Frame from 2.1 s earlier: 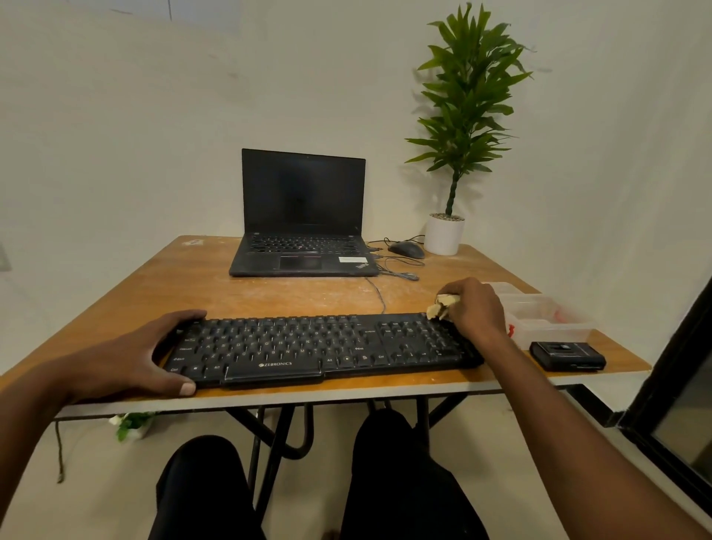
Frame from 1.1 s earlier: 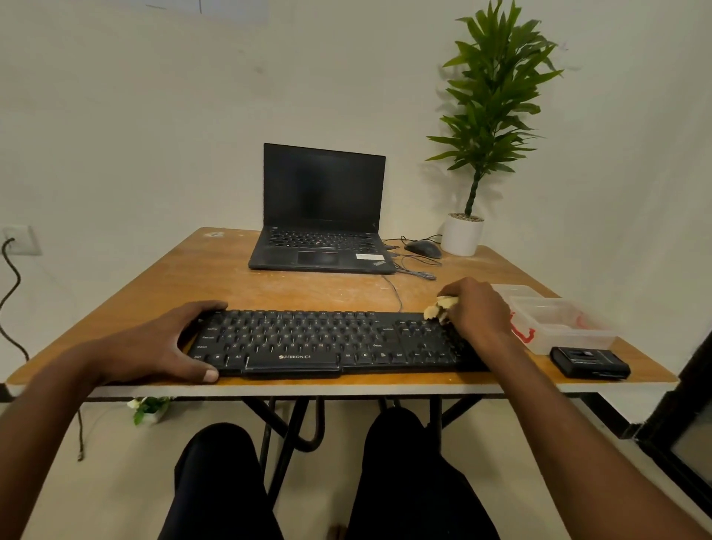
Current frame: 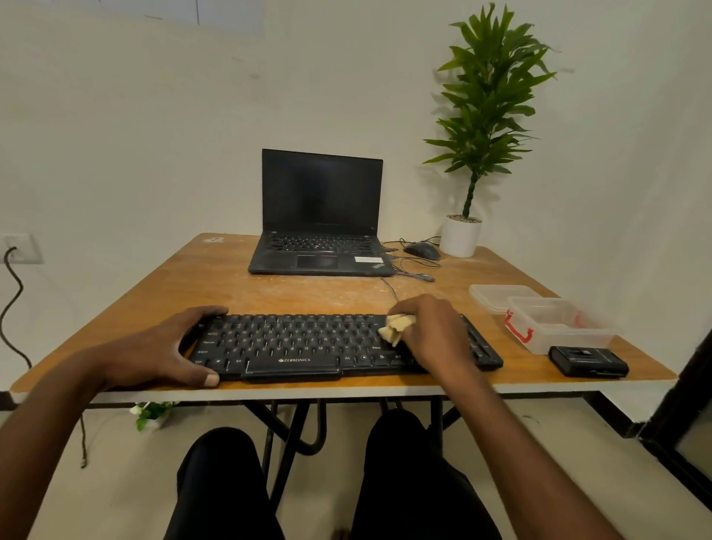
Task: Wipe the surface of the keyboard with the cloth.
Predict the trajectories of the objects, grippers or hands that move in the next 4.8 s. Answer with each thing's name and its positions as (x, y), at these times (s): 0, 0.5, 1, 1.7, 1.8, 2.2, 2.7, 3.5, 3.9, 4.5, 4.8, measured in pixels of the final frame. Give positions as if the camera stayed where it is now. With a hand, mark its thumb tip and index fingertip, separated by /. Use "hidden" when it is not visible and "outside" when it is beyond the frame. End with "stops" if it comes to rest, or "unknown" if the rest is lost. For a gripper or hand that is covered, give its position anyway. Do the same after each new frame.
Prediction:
yellow cloth: (396, 327) (386, 328) (304, 344) (460, 327) (457, 334) (423, 339) (285, 345) (271, 332) (225, 321) (380, 310) (437, 312)
black keyboard: (342, 345) (344, 344) (349, 344) (337, 345) (334, 345) (339, 344) (348, 345) (355, 343) (356, 344) (354, 343) (345, 342)
right hand: (407, 324)/(392, 308) (400, 324)/(379, 310) (320, 342)/(290, 329) (483, 326)/(454, 312) (478, 336)/(448, 321) (440, 341)/(412, 323) (305, 344)/(272, 326) (281, 327)/(261, 317) (236, 317)/(217, 303) (396, 306)/(372, 292) (456, 306)/(429, 296)

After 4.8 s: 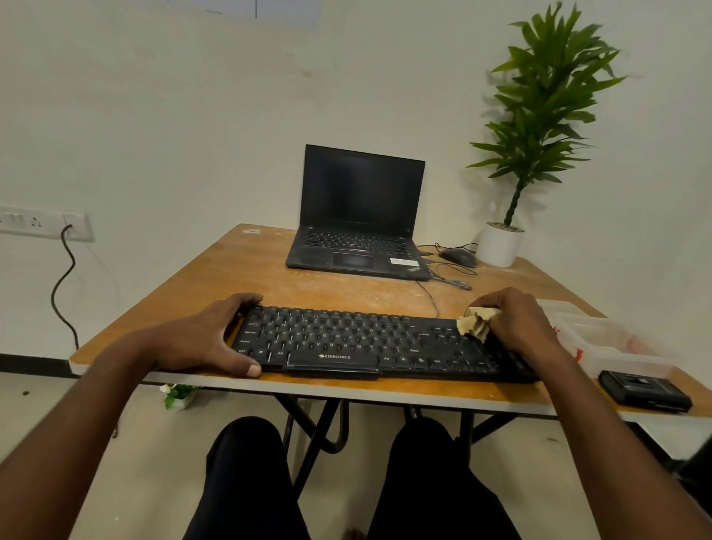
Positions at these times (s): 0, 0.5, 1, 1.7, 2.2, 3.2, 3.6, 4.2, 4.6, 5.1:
yellow cloth: (476, 322) (505, 350) (487, 350) (387, 346) (259, 346) (375, 249) (409, 216) (421, 236) (433, 224) (419, 235)
black keyboard: (378, 344) (374, 343) (375, 345) (379, 345) (389, 347) (403, 325) stops
left hand: (256, 375)/(267, 298) (254, 374)/(268, 299) (253, 376)/(267, 303) (254, 374)/(267, 302) (252, 378)/(264, 300) (359, 259)/(356, 261) (449, 201)/(392, 220) (423, 242)/(414, 223) (427, 237)/(408, 202) (394, 238)/(382, 225)
right hand: (498, 318)/(469, 305) (529, 351)/(495, 335) (497, 353)/(474, 333) (409, 352)/(376, 325) (286, 352)/(249, 322) (363, 248)/(372, 236) (403, 242)/(417, 201) (443, 247)/(444, 232) (446, 229)/(428, 235) (451, 225)/(426, 244)

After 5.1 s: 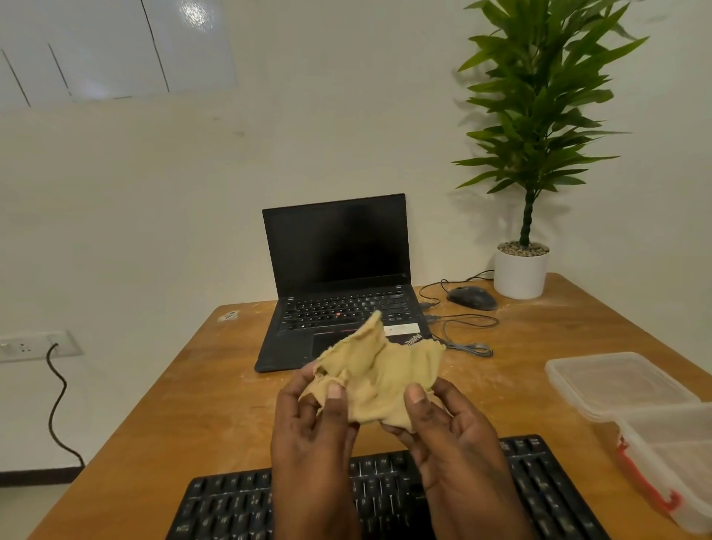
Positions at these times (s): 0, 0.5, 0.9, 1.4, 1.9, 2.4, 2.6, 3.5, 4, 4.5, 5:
yellow cloth: (376, 376) (392, 400) (440, 403) (483, 437) (577, 451) (643, 460) (662, 468) (651, 480) (681, 462) outside outside
left hand: (342, 384)/(327, 358) (382, 410)/(376, 385) (382, 390)/(350, 366) (475, 420)/(465, 386) (548, 434)/(547, 406) (574, 436)/(592, 434) (638, 458)/(566, 421) (594, 429)/(605, 421) (633, 399)/(635, 407) outside/(666, 407) (711, 406)/(685, 365)
right hand: (405, 399)/(398, 370) (423, 401)/(413, 371) (456, 405)/(453, 369) (516, 486)/(496, 429) (598, 421)/(587, 407) (699, 409)/(659, 391) (689, 405)/(683, 395) outside/(671, 409) (699, 462)/(692, 425) outside outside

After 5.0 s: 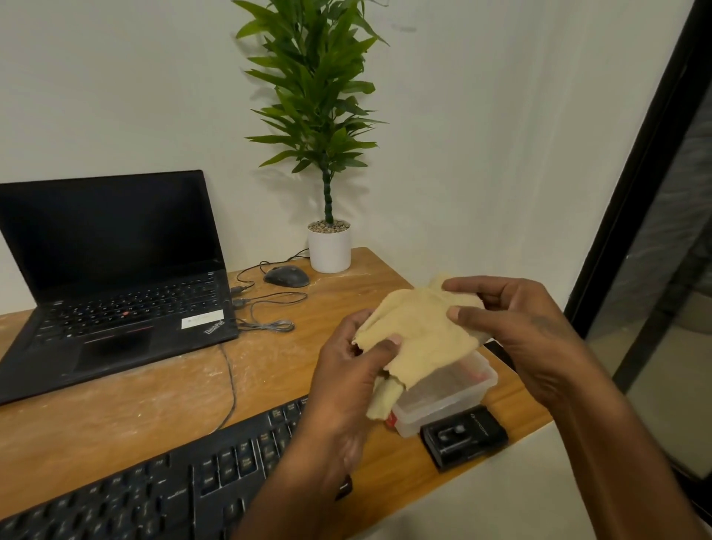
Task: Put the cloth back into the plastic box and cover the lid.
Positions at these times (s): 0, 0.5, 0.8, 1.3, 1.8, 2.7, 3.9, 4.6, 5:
yellow cloth: (418, 336) (441, 364) (434, 376) (439, 375) stops
small black device: (464, 436) (464, 436) (464, 436) (464, 436) (464, 436) (465, 435) (435, 372) stops
left hand: (399, 339)/(388, 310) (403, 354)/(411, 341) (402, 372)/(408, 358) (408, 373)/(418, 366) (398, 381)/(412, 375) (459, 468)/(444, 453) (417, 370)/(416, 369) (401, 364)/(412, 355) (340, 337)/(338, 325)
right hand: (452, 316)/(445, 287) (456, 348)/(442, 333) (448, 351)/(437, 347) (457, 368)/(440, 337) (453, 372)/(448, 354) (487, 426)/(482, 412) (438, 349)/(433, 346) (437, 361)/(434, 354) (448, 311)/(444, 301)

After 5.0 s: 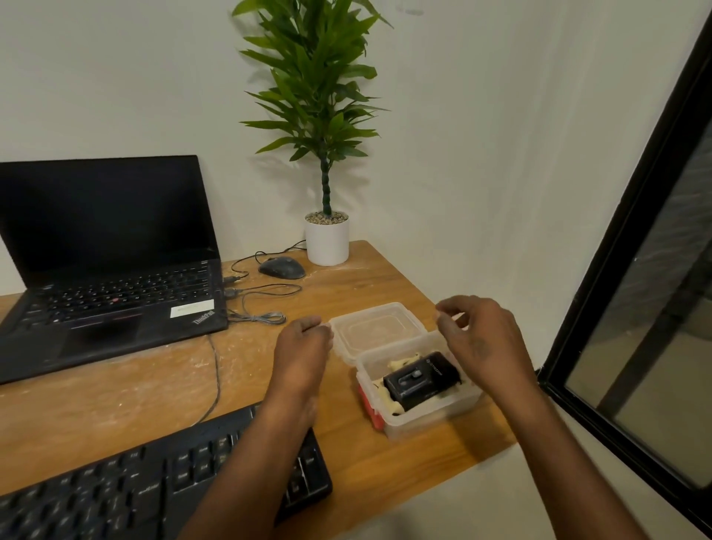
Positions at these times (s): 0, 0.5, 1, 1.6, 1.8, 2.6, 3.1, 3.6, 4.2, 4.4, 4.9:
clear plastic box with red latches: (421, 386) (421, 386) (421, 386) (421, 386) (421, 386) (424, 390) (423, 389) (422, 389) (421, 389) (419, 387) (380, 310)
clear plastic lid: (376, 331) (377, 330) (384, 295) (421, 364) (420, 367) (421, 370) (421, 370) (419, 371) (419, 370) (418, 370) (379, 295)
small black device: (422, 380) (422, 380) (422, 380) (422, 380) (422, 380) (422, 380) (422, 380) (422, 380) (422, 380) (418, 378) (380, 301)
left hand: (329, 334)/(328, 321) (322, 333)/(322, 329) (340, 307)/(331, 294) (370, 380)/(362, 351) (368, 380)/(360, 350) (368, 373)/(354, 357) (367, 382)/(351, 358) (376, 375)/(350, 348) (373, 370)/(350, 352) (372, 366)/(355, 365) (347, 301)/(337, 297)
right hand: (441, 311)/(438, 300) (422, 310)/(416, 314) (427, 282)/(421, 275) (480, 339)/(476, 323) (473, 345)/(471, 329) (462, 349)/(466, 346) (459, 350)/(472, 343) (465, 347)/(472, 339) (468, 347)/(471, 342) (465, 346)/(467, 340) (419, 284)/(420, 276)

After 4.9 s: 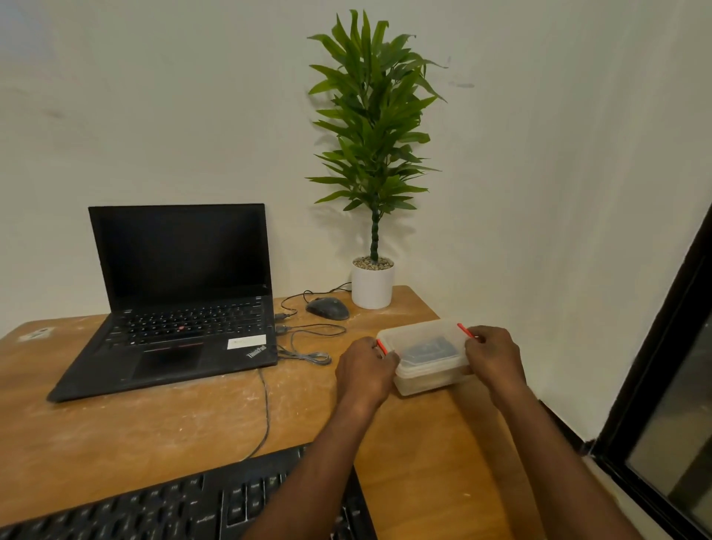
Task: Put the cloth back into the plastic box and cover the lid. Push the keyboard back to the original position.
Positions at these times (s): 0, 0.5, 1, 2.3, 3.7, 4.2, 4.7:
black keyboard: (172, 520) (172, 520) (172, 520) (162, 515) (168, 414) (155, 417) (155, 417)
left hand: (394, 350)/(383, 343) (382, 351)/(366, 348) (320, 404)/(299, 375) outside (109, 401)/(77, 372) (386, 388)/(372, 337) (398, 391)/(384, 345)
right hand: (466, 337)/(466, 329) (468, 339)/(482, 330) (399, 405)/(415, 385) (277, 479)/(314, 443) (294, 371)/(319, 345) (439, 347)/(452, 330) (427, 349)/(435, 341)

